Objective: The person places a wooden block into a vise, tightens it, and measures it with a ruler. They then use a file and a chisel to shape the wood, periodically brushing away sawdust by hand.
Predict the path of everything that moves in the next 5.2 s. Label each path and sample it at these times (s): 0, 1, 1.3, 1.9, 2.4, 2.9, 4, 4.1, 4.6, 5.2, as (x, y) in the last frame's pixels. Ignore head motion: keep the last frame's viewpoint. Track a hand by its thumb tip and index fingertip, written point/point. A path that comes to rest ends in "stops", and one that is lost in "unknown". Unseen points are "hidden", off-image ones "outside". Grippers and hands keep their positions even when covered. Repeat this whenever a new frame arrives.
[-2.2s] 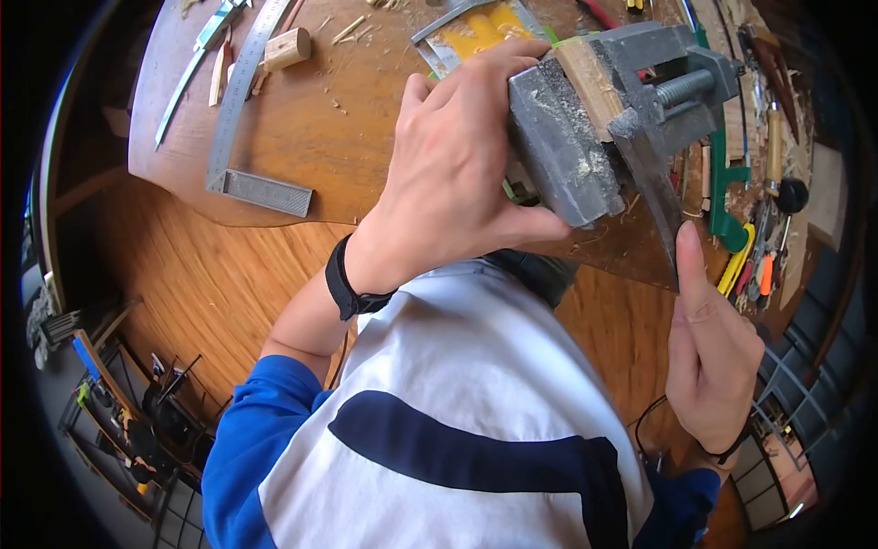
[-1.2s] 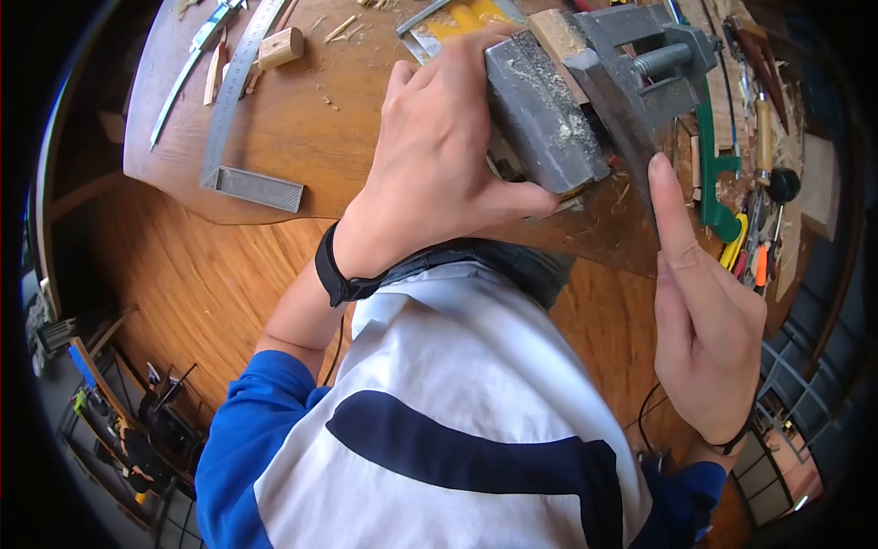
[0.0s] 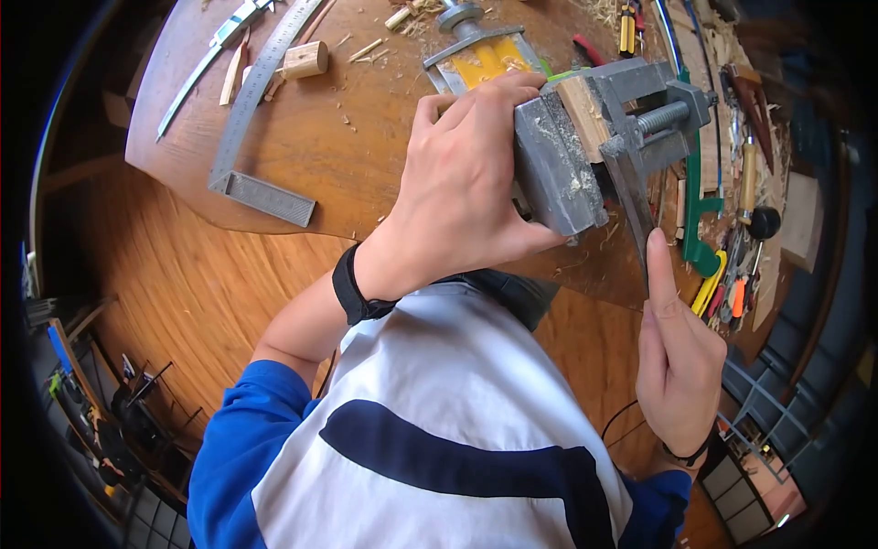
metal file with orange handle: (641, 226) (624, 182) (636, 225) (639, 226) (619, 155) (682, 193) (594, 290) (635, 295) (712, 219) (691, 239)
gray metal vise with clamped wooden block: (593, 135) (591, 134) (591, 136) (592, 140) (591, 138) (588, 129) (613, 148) (615, 148) (602, 148) (590, 134)
left hand: (557, 207)/(538, 71) (554, 209)/(538, 76) (552, 213)/(535, 89) (556, 211)/(537, 80) (561, 214)/(533, 96) (532, 205)/(536, 68) (517, 12)/outside (570, 186)/(511, 58) (500, 236)/(578, 123) (517, 211)/(616, 104)
right hand: (661, 313)/(653, 231) (634, 280)/(631, 189) (651, 312)/(650, 233) (659, 321)/(646, 240) (649, 265)/(626, 169) (672, 244)/(688, 177) (591, 328)/(577, 326) (627, 326)/(612, 317) (717, 250)/(714, 250) (687, 278)/(698, 282)

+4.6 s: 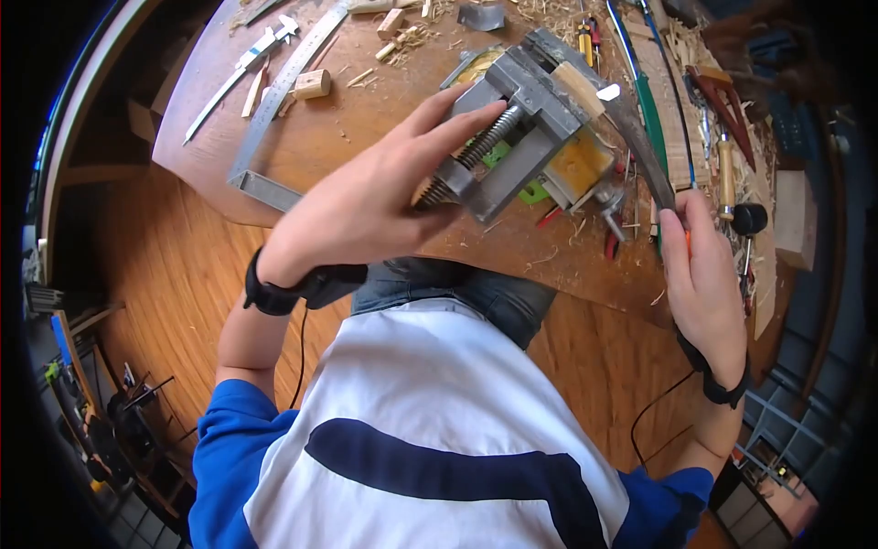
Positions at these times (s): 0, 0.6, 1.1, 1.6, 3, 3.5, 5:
metal file with orange handle: (658, 185) (638, 205) (643, 225) (634, 204) (639, 218) stops
left hand: (450, 207)/(502, 107) (465, 189)/(530, 86) (448, 195)/(523, 94) (447, 187)/(524, 90) (441, 193)/(524, 92) (445, 194)/(521, 92) (450, 183)/(526, 93)
right hand: (668, 213)/(669, 217) (637, 240)/(651, 244) (631, 260)/(646, 263) (622, 246)/(639, 252) (624, 256)/(639, 260) (627, 257)/(646, 261) (624, 256)/(641, 243)

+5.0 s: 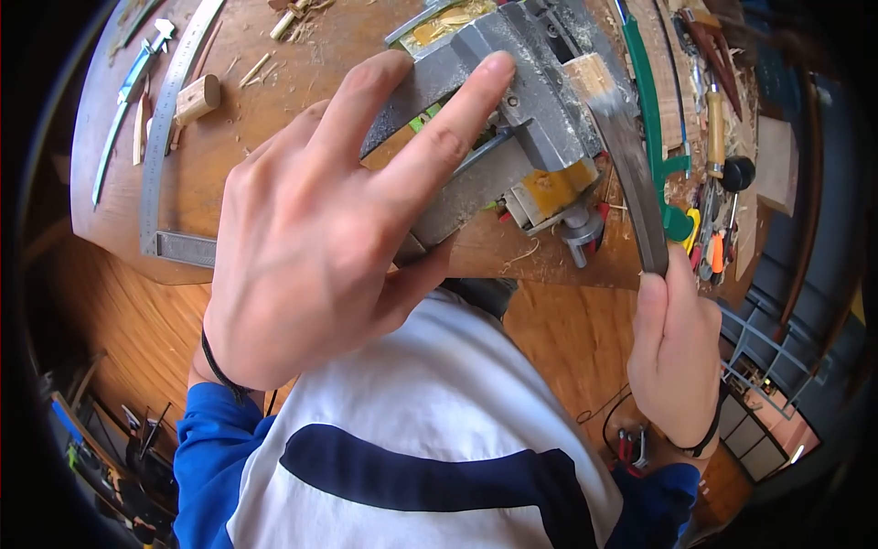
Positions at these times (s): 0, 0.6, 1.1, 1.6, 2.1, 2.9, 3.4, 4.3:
metal file with orange handle: (648, 226) (647, 214) (699, 230) (668, 238) (666, 253) (698, 188) (667, 252) (667, 233)
left hand: (400, 224)/(510, 82) (405, 222)/(536, 79) (391, 228)/(506, 78) (391, 227)/(495, 79) (385, 227)/(494, 83) (378, 231)/(488, 82) (400, 230)/(495, 85) (402, 232)/(481, 86)
right hand: (632, 286)/(651, 263) (635, 270)/(650, 248) (689, 261)/(676, 281) (671, 274)/(652, 309) (665, 287)/(638, 289) (657, 234)/(652, 214) (659, 297)/(665, 238) (669, 297)/(665, 233)

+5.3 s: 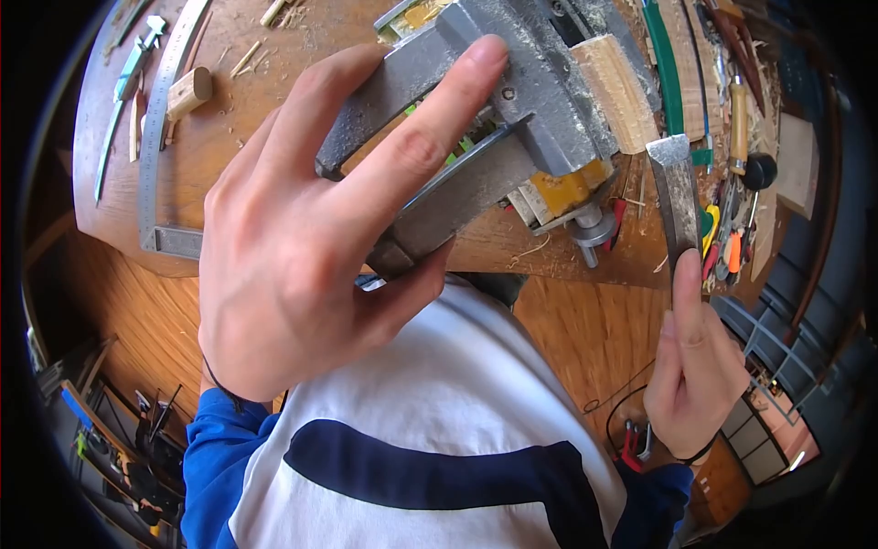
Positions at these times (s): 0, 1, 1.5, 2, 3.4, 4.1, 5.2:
metal file with orange handle: (685, 247) (691, 226) (693, 214) (703, 189) (658, 260) hidden (635, 243)
gray metal vise with clamped wooden block: (510, 113) (511, 114) (512, 117) (506, 115) (539, 179) (515, 166) (515, 125)
left hand: (375, 204)/(452, 80) (368, 236)/(462, 94) (372, 241)/(468, 90) (385, 235)/(503, 68) (515, 296)/(731, 184) (517, 292)/(578, 205) (505, 178)/(561, 108)
right hand: (667, 331)/(669, 252) (687, 319)/(684, 225) (684, 301)/(673, 216) (692, 224)/(724, 137) (652, 268)/(650, 244) unknown

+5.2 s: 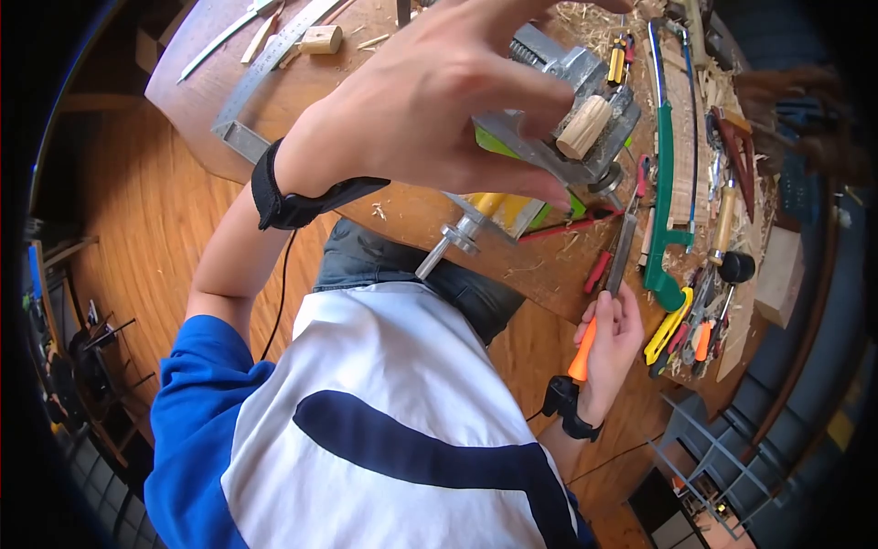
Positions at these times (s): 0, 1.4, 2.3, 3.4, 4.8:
metal file with orange handle: (612, 288) (615, 280) (613, 290) hidden (629, 227)
gray metal vise with clamped wooden block: (546, 135) (543, 132) (543, 132) (541, 131) (528, 123)
left hand: (534, 154)/(573, 111) (499, 177)/(597, 115) (515, 222)/(607, 144) (518, 165)/(608, 71) (470, 99)/(537, 15)

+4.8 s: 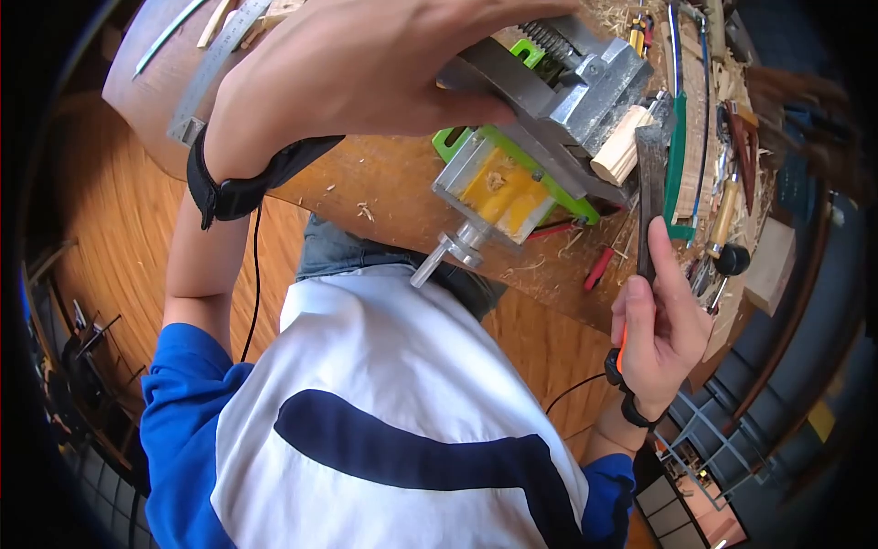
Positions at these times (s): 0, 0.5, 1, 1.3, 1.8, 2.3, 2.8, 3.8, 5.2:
metal file with orange handle: (648, 244) (683, 220) (649, 211) (657, 276) (646, 303) (644, 303) (679, 254) (685, 216) (668, 260)
gray metal vise with clamped wooden block: (551, 124) (550, 136) (545, 127) (551, 124) (559, 114) (546, 135) (547, 133) (543, 141) (522, 97)
left hand: (483, 91)/outside (490, 116)/outside (496, 94)/outside (489, 97)/outside (487, 90)/outside (490, 123)/(587, 8) (496, 99)/(604, 9) (494, 106)/(588, 18) (399, 87)/outside
right hand: (621, 289)/(635, 241) (634, 221)/(695, 169) (611, 199)/(657, 156) (640, 292)/(683, 228) (635, 310)/(667, 266) (626, 316)/(663, 274) (671, 277)/(685, 228) (706, 260)/(691, 190) (661, 285)/(680, 264)

